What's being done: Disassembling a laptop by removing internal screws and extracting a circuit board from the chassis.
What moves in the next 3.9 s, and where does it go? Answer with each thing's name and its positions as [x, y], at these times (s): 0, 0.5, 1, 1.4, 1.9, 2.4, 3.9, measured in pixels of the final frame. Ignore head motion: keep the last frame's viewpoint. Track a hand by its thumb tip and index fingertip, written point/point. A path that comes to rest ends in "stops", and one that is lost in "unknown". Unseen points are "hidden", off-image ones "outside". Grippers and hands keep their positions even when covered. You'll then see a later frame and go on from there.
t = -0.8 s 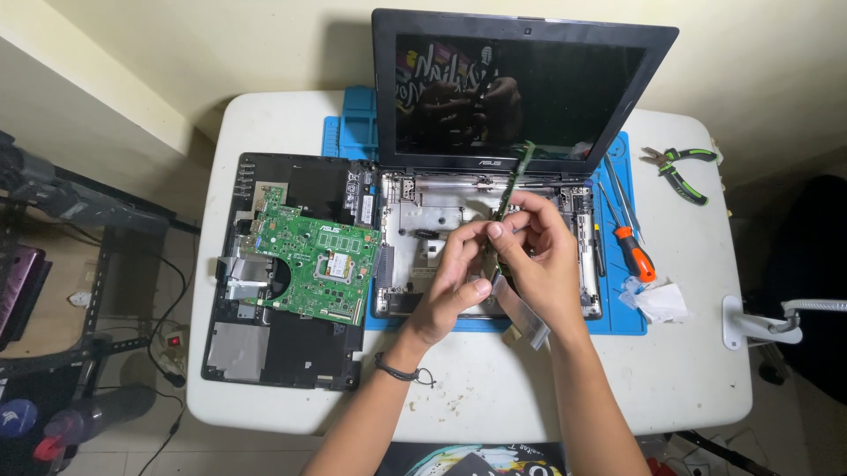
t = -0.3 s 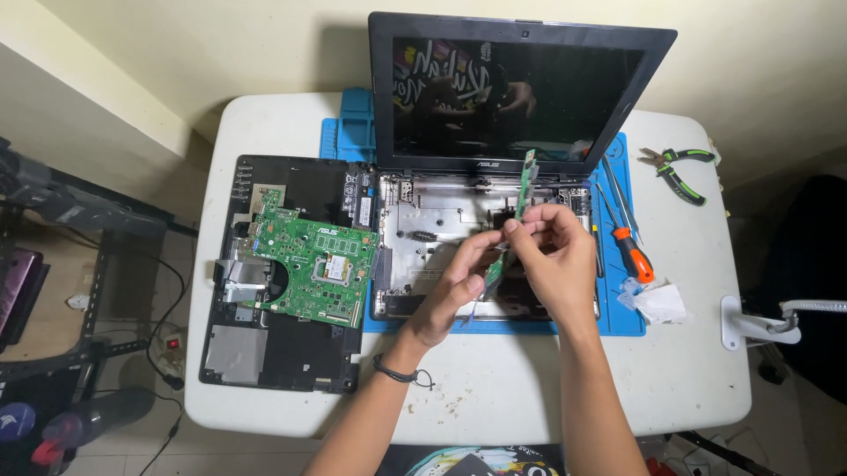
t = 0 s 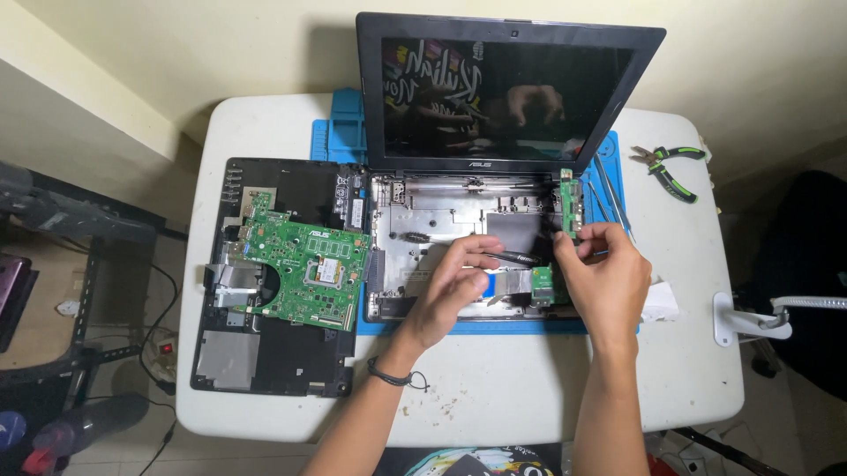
left hand: [486, 278]/[500, 239] [510, 303]/[514, 254] [505, 301]/[516, 266] [506, 302]/[518, 272] [505, 301]/[516, 273] [504, 299]/[516, 273] [477, 285]/[499, 266]
right hand: [564, 239]/[580, 241] [566, 245]/[585, 244] [574, 245]/[590, 227] [573, 245]/[586, 208] [575, 231]/[569, 205] [581, 241]/[569, 205] [513, 269]/[509, 253]

